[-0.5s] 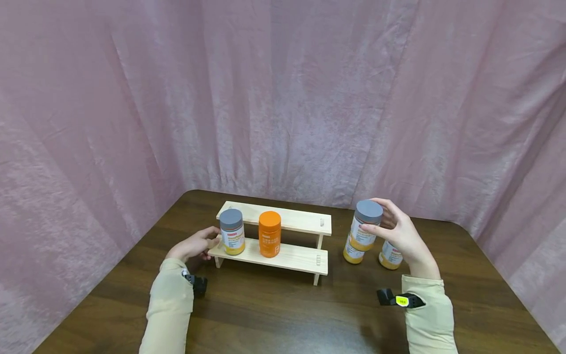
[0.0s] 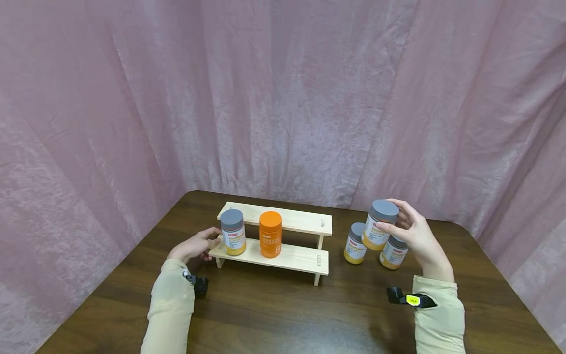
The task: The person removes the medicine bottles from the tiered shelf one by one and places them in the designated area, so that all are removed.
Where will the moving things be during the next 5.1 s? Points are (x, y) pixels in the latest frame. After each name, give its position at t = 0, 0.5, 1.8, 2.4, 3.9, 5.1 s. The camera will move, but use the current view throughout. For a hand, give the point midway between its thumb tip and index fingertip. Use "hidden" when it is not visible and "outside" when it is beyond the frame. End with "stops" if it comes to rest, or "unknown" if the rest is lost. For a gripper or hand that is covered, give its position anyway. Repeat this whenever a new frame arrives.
gray-lidded medicine bottle with yellow base: (379, 225) (385, 226) (432, 229) (433, 243) (437, 256) (436, 255)
right hand: (377, 211) (382, 211) (431, 216) (428, 229) (434, 243) (438, 219)

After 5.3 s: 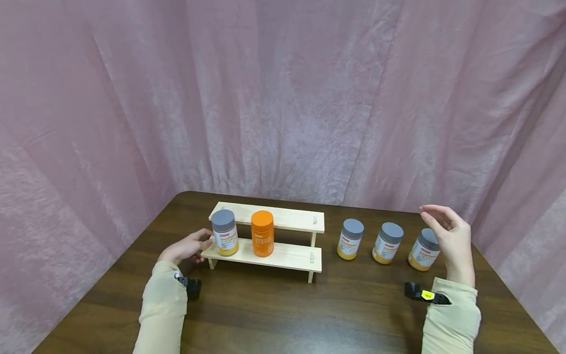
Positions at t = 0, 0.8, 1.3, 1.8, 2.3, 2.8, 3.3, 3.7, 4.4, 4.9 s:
right hand: (417, 210) (367, 212) (346, 211) (335, 212) (318, 218) (301, 223) (282, 225) (272, 223) (264, 225) (261, 228)

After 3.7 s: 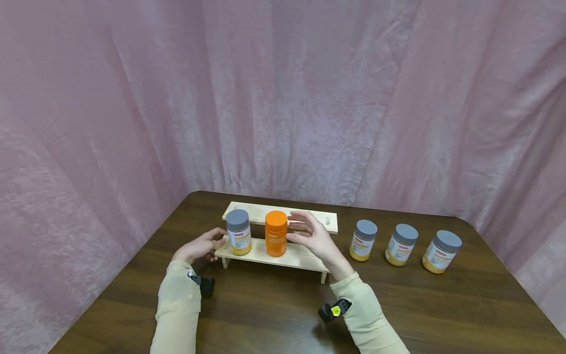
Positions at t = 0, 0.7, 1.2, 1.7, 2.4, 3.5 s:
orange medicine bottle: (276, 234) (277, 235) (276, 237) (277, 236) (288, 238) (318, 229)
right hand: (286, 223) (277, 225) (275, 228) (275, 229) (287, 227) (319, 219)

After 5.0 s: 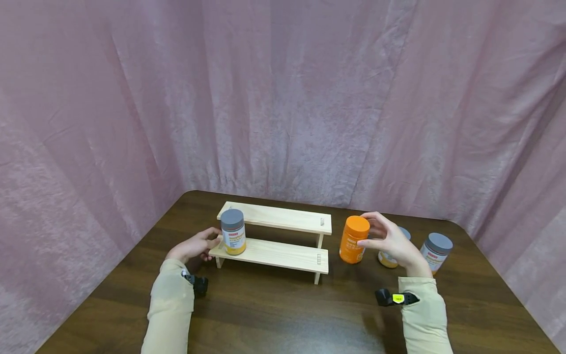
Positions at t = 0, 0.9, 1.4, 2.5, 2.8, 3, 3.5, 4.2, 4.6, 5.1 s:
orange medicine bottle: (354, 240) (354, 261) (354, 268) stops
right hand: (355, 229) (352, 251) (354, 258) (354, 244) (348, 235) (335, 231) (300, 230) (260, 248) (256, 242) (244, 220)

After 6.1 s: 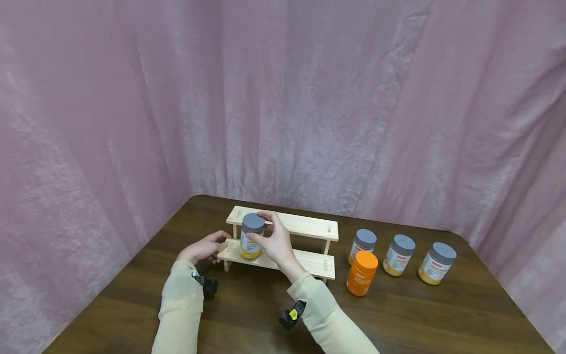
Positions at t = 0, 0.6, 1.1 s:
gray-lidded medicine bottle with yellow base: (252, 236) (280, 232) (309, 228)
right hand: (250, 222) (279, 218) (308, 215)

